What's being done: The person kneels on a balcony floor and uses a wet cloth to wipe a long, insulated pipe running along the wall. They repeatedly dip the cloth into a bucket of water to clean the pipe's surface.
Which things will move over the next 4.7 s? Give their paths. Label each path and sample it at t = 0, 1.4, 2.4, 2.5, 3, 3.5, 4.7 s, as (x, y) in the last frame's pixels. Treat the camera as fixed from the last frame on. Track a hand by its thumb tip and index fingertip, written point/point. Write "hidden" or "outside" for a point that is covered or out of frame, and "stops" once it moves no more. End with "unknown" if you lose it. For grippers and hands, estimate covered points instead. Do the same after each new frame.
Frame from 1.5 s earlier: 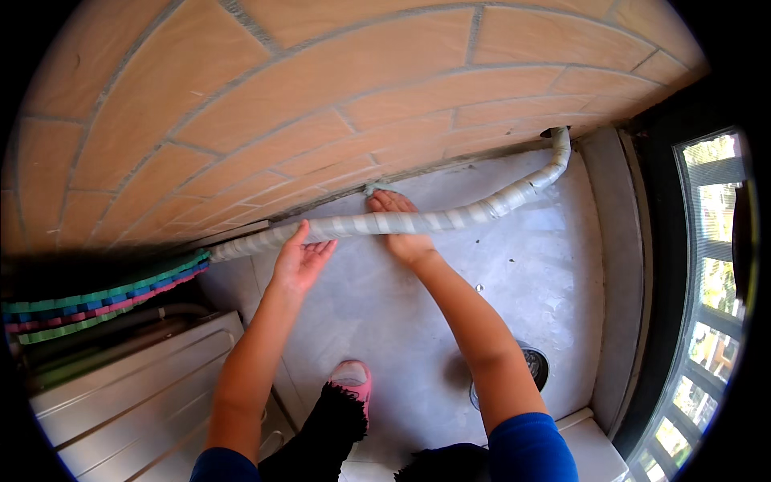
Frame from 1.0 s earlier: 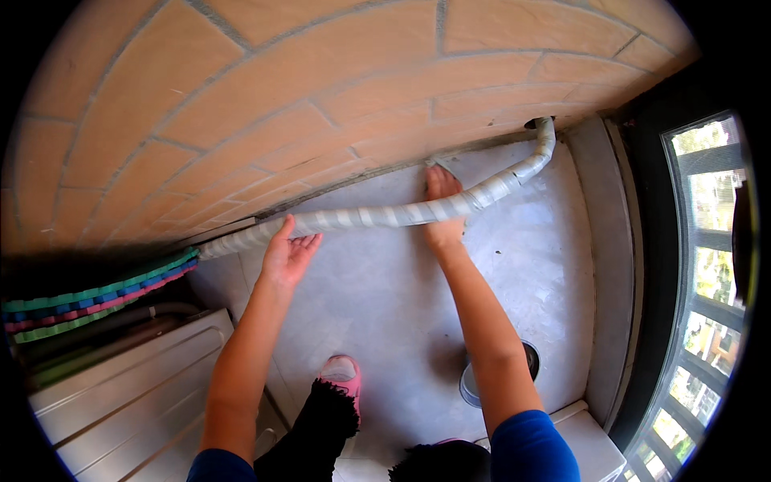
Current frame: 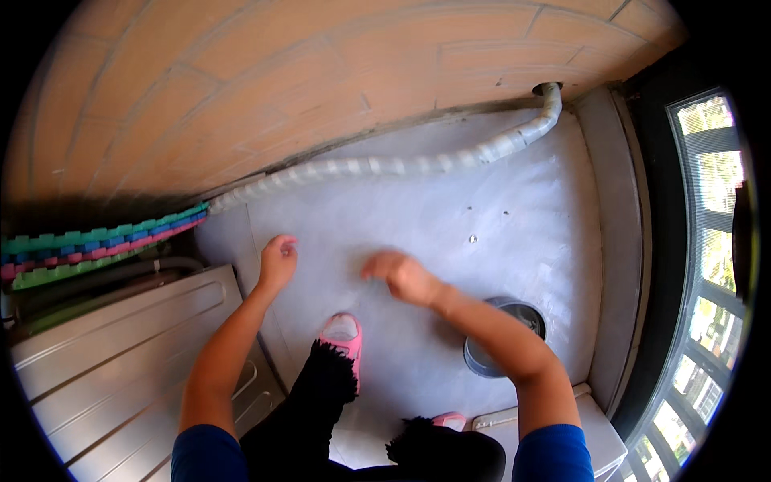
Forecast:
small gray-green cloth: (369, 265) (468, 257) (432, 110) (461, 130) (362, 204) (360, 192) hidden
left hand: (291, 250)/(295, 240) (461, 262)/(452, 246) (409, 102)/(418, 108) (439, 118)/(445, 128) (348, 210)/(348, 198) (366, 154)/(375, 152) (397, 207)/(398, 192)
right hand: (390, 278)/(366, 275) (487, 360)/(476, 362) (522, 402)/(514, 400) (523, 405)/(515, 404) (465, 354)/(458, 343) (359, 241)/(354, 218) (373, 266)/(373, 245)

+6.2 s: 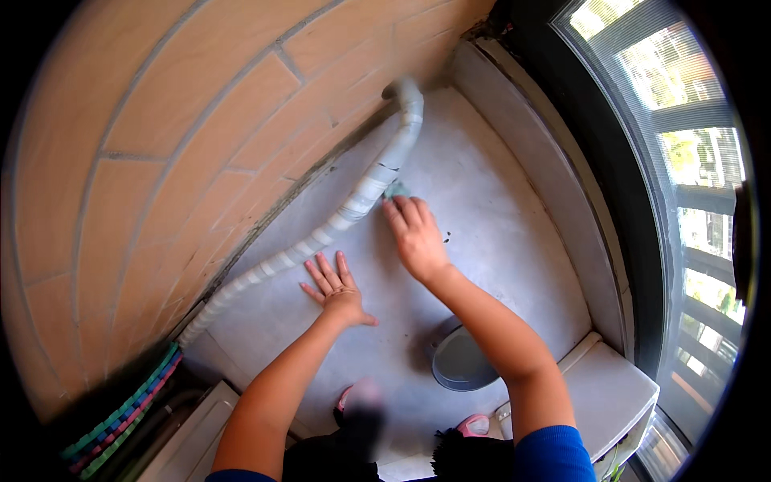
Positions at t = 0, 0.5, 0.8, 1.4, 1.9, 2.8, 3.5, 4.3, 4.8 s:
small gray-green cloth: (396, 192) (334, 187) (366, 211) (264, 210) (259, 241) (255, 241) (224, 276) hidden hidden
left hand: (375, 321)/(331, 254) (377, 322)/(335, 254) (378, 322)/(338, 254) (385, 290)/(361, 251) (356, 296)/(344, 271) (269, 249)/(269, 251) (226, 271)/(226, 284) (228, 268)/(230, 278) (225, 272)/(231, 268)
right hand: (396, 233)/(386, 207) (365, 224)/(347, 202) (370, 246)/(364, 227) (282, 254)/(273, 249) (329, 366)/(315, 357) (419, 465)/(410, 455) (429, 460)/(420, 448) (420, 469)/(409, 458) (425, 466)/(415, 454)

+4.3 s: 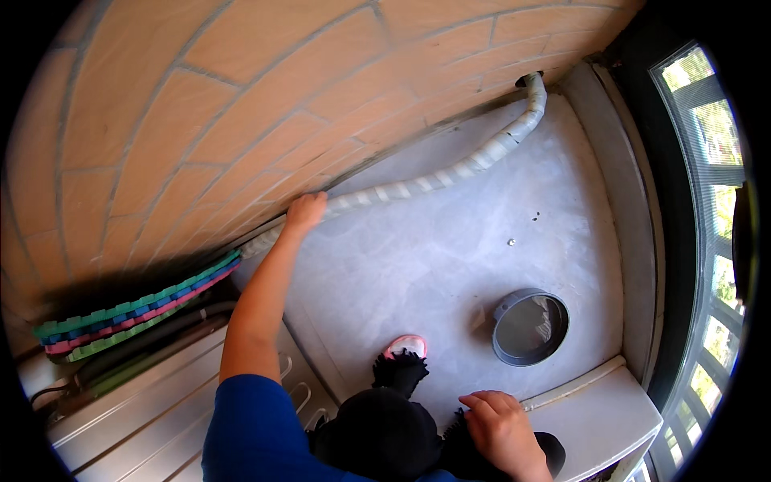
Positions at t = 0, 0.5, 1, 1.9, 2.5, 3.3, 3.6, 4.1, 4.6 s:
small gray-green cloth: hidden hidden hidden (350, 178) (403, 161) (398, 153) (364, 167) (402, 154) (444, 134)
left hand: (322, 192)/(317, 204) (319, 194)/(321, 195) (320, 195)/(317, 205) (377, 176)/(361, 180) (452, 152)/(434, 157) (440, 161)/(435, 166) (387, 176)/(382, 182) (453, 158)/(444, 161) (474, 142)/(472, 136)

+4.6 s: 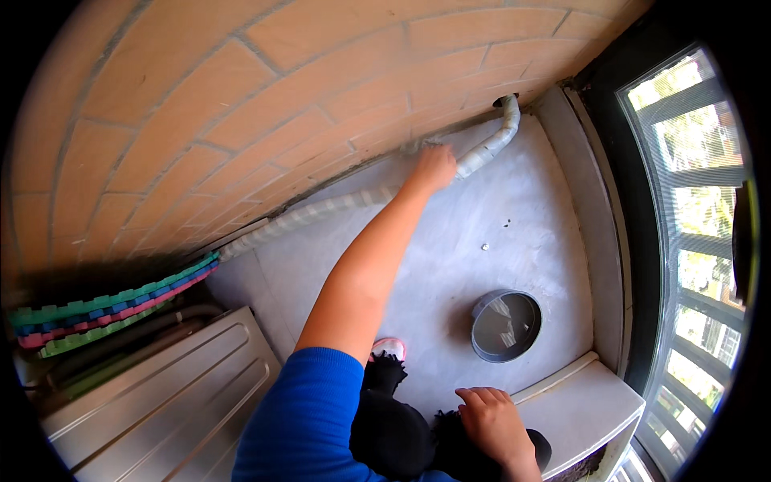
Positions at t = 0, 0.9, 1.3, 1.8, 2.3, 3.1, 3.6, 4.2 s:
small gray-green cloth: (424, 146) (433, 139) (433, 136) (407, 160) (409, 242) (352, 256) (306, 242) (286, 237)
white tape-wrapped insulated pipe: (381, 194) (381, 194) (381, 194) (381, 194) (381, 194) (381, 194) (381, 194) (348, 195)
left hand: (450, 154)/(448, 149) (438, 149)/(441, 147) (434, 152)/(437, 152) (395, 167)/(400, 160) (392, 251)/(391, 231) (349, 260)/(344, 246) (307, 253)/(301, 240) (311, 246)/(293, 234)
right hand: (465, 408)/(463, 393) (470, 407)/(468, 392) (471, 404)/(471, 388) (467, 412)/(465, 396) (466, 414)/(463, 398) (417, 248)/(413, 238) (374, 190)/(376, 194) (375, 196)/(376, 199)

